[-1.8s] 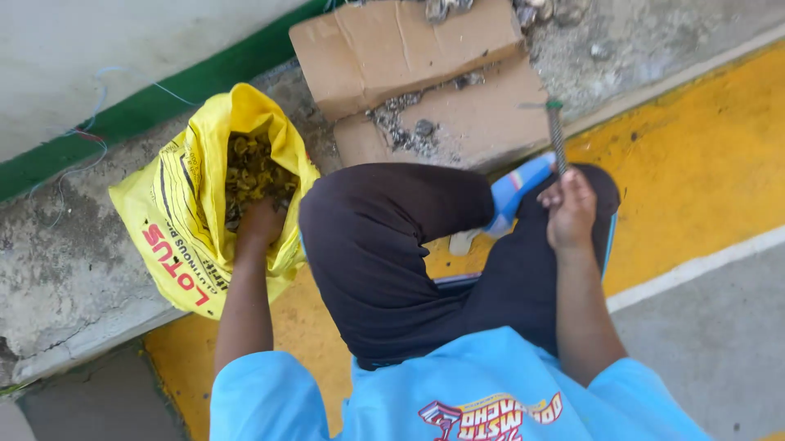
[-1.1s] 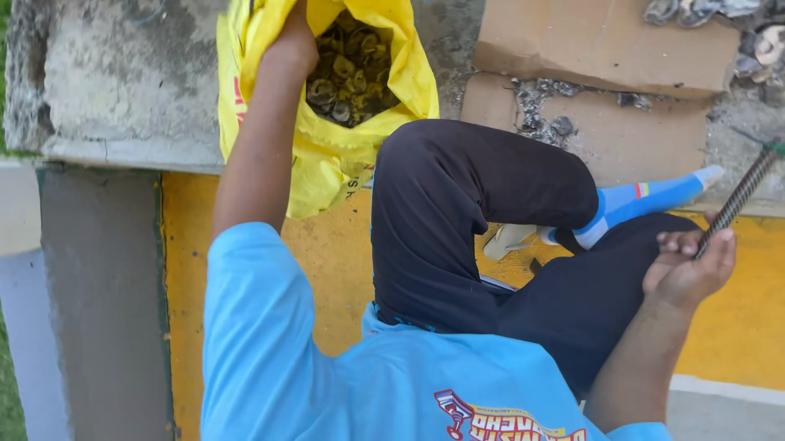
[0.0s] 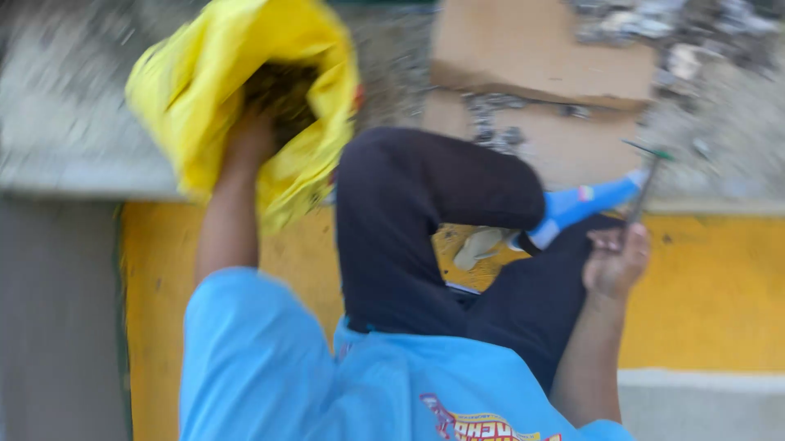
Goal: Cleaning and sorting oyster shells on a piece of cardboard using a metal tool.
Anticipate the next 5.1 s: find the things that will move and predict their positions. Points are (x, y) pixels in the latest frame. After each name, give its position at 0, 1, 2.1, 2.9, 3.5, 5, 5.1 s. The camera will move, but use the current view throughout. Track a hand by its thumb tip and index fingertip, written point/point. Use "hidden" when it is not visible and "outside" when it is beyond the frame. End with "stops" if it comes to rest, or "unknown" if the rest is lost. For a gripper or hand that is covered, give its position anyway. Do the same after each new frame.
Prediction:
metal rod pick with green-tied nail: (642, 196) (646, 197) (643, 198) (636, 191) (635, 186) (634, 177) (621, 177)
yellow sack of oyster shells: (251, 104) (270, 113) stops
bunch of oyster shells: hidden hidden hidden (287, 111) (443, 68) hidden hidden
left hand: (276, 128)/(278, 102) (305, 171)/(282, 129) (304, 166)/(293, 131) (277, 113)/(287, 93) (439, 76)/(436, 45) (526, 112)/(531, 110) (527, 140)/(542, 107)
right hand: (641, 228)/(627, 226) (642, 231)/(626, 218) (637, 232)/(622, 220) (633, 227)/(619, 214) (632, 222)/(617, 212) (630, 214)/(616, 203) (617, 212)/(609, 203)

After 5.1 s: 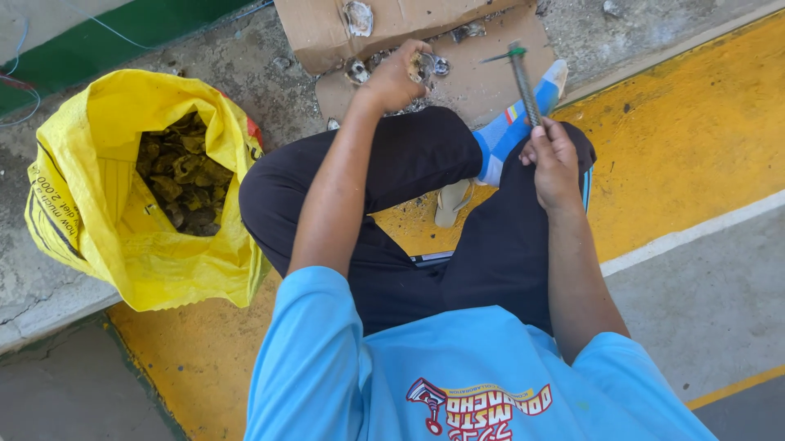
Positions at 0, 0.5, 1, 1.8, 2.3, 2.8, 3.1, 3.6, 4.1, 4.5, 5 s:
metal rod pick with green-tied nail: (526, 91) (484, 108) (487, 124) (476, 113) (507, 99) (516, 89) (521, 93) (494, 121) (492, 119) (490, 127) (501, 111)
round grey oyster shell: (422, 66) (446, 102) (443, 108) (441, 105) (443, 102) (467, 82) (482, 69) (471, 106) stops
left hand: (427, 89)/(428, 49) (444, 98)/(441, 92) (439, 106)/(430, 95) (440, 103)/(431, 102) (439, 101)/(431, 103) unknown
right hand: (536, 127)/(526, 121) (494, 137)/(501, 129) (497, 148)/(504, 144) (489, 148)/(497, 134) (513, 138)/(519, 128) (524, 132)/(528, 124) (526, 132)/(527, 124) (506, 145)/(512, 139) (506, 151)/(511, 140) (503, 154)/(508, 141) (517, 150)/(519, 139)

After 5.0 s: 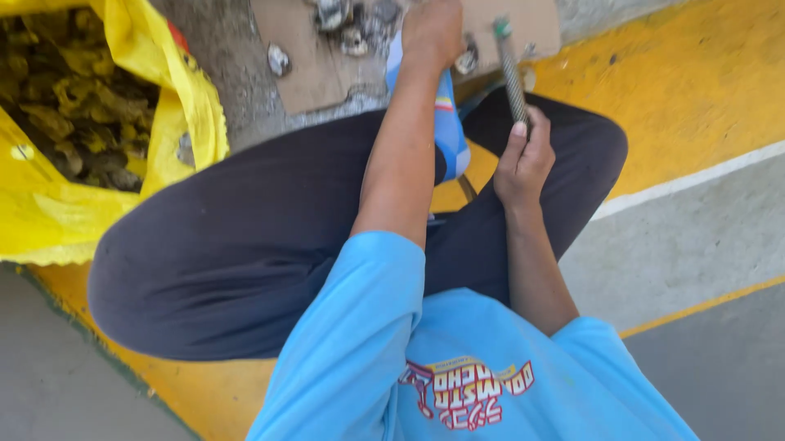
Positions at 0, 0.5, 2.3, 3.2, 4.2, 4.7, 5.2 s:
metal rod pick with green-tied nail: (512, 74) (566, 72) (574, 22) (606, 106) (477, 114) (461, 122) (447, 137)
round grey oyster shell: (466, 56) outside hidden hidden hidden hidden hidden
small white oyster shell: (278, 59) (278, 59) (278, 59) (268, 119) (392, 106) (391, 101) (396, 115)
left hand: (457, 47)/(452, 26) outside (298, 97)/(312, 60) (270, 123)/(261, 107) (398, 111)/(395, 90) (399, 124)/(384, 66) (403, 132)/(392, 97)
right hand: (524, 124)/(527, 110) (571, 118)/(551, 111) (567, 52)/(563, 59) (617, 143)/(584, 150) (484, 155)/(478, 159) (470, 159)/(467, 163) (460, 171)/(463, 167)

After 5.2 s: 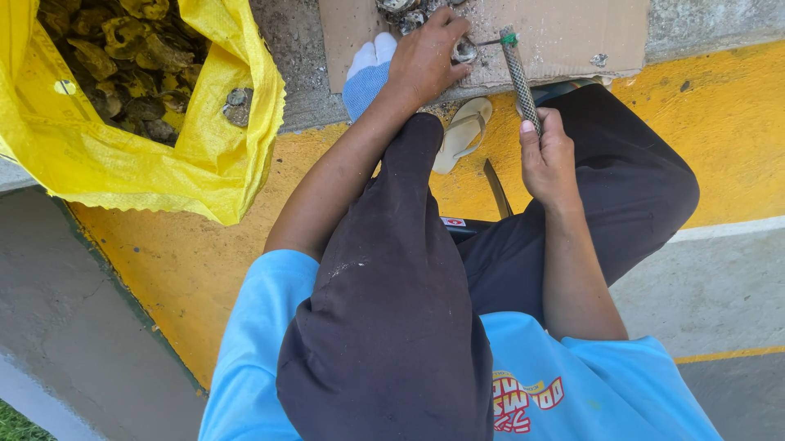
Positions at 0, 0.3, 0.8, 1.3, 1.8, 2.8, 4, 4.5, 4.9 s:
metal rod pick with green-tied nail: (519, 81) (516, 84) (510, 84) (530, 75) (565, 78) (505, 99) (522, 88) (590, 63) (585, 61)
small white oyster shell: (462, 50) (465, 49) (462, 45) (461, 41) (459, 48) (462, 63) (467, 54) (446, 4) hidden
left hand: (467, 71)/(466, 27) (470, 74)/(469, 26) (468, 65)/(466, 28) (468, 66)/(465, 34) (463, 73)/(461, 41) (463, 77)/(461, 44) (472, 73)/(469, 41) outside/(453, 16) outside
right hand: (526, 121)/(528, 119) (520, 124)/(525, 117) (524, 130)/(527, 118) (521, 132)/(525, 115) (536, 135)/(539, 118) (518, 144)/(525, 127) (532, 138)/(534, 125) (584, 122)/(567, 117) (582, 117)/(564, 115)

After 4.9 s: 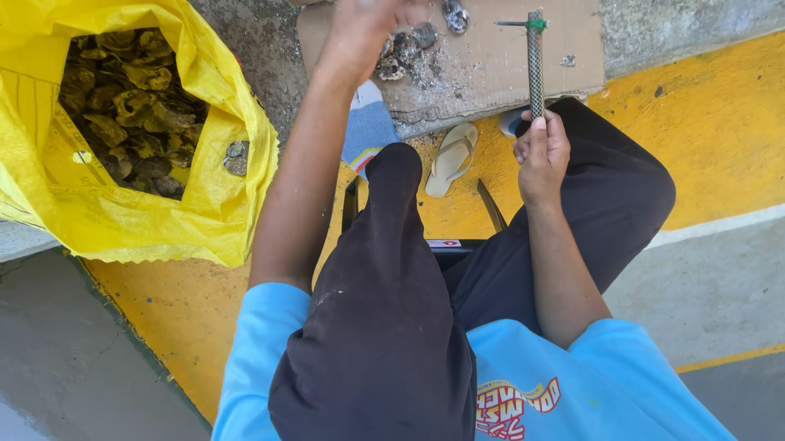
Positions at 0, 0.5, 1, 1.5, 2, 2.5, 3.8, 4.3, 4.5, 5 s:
metal rod pick with green-tied nail: (535, 66) (528, 59) (520, 55) (518, 53) (491, 56) (510, 85) (475, 99) (491, 87) (491, 88) (483, 95)
large rough oyster shell: hidden hidden (382, 33) (391, 42) (440, 48) stops
left hand: (415, 13)/(410, 20) (386, 11)/outside (399, 59)/(380, 21) (401, 62)/outside (434, 75)/(434, 26) (445, 78)/(439, 30) stops
right hand: (541, 116)/(525, 116) (536, 112)/(521, 113) (529, 105)/(513, 105) (526, 102)/(511, 99) (503, 99)/(494, 98) (508, 131)/(506, 124) (488, 132)/(491, 124) (497, 132)/(502, 120) (495, 133)/(500, 125) (498, 130)/(498, 127)

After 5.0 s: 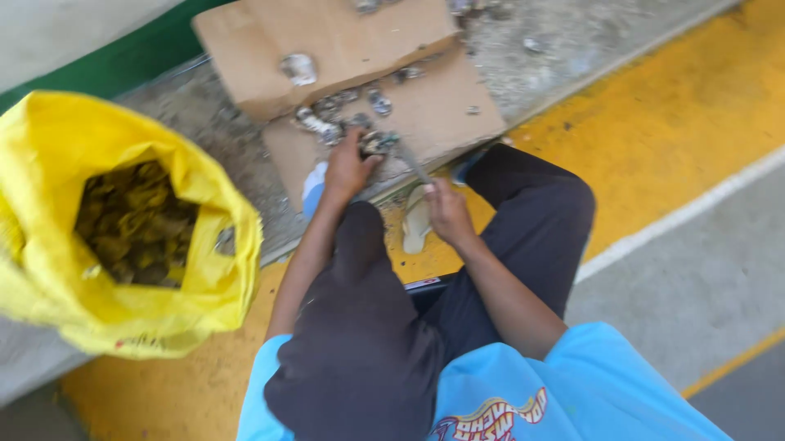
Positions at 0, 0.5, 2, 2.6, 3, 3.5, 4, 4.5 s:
metal rod pick with green-tied nail: (411, 163) (422, 146) (438, 136) (484, 125) (480, 126) (478, 127) (466, 126) (418, 154)
large rough oyster shell: (375, 143) (375, 137) (369, 136) (317, 103) hidden hidden hidden hidden
small dark and white oyster shell: hidden hidden hidden hidden hidden (337, 160) (342, 151) (367, 148)
left hand: (381, 157)/(365, 131) (379, 158)/(362, 132) (370, 152)/(357, 136) (294, 125)/(334, 110) (388, 171)/(389, 156) (298, 96)/(277, 84) (347, 169)/(342, 132) (373, 157)/(368, 140)
right hand: (430, 185)/(431, 183) (429, 183)/(433, 183) (447, 179)/(446, 173) (485, 165)/(470, 168) (483, 164)/(468, 168) (483, 163)/(467, 167) (474, 164)/(459, 169) (437, 185)/(435, 185)

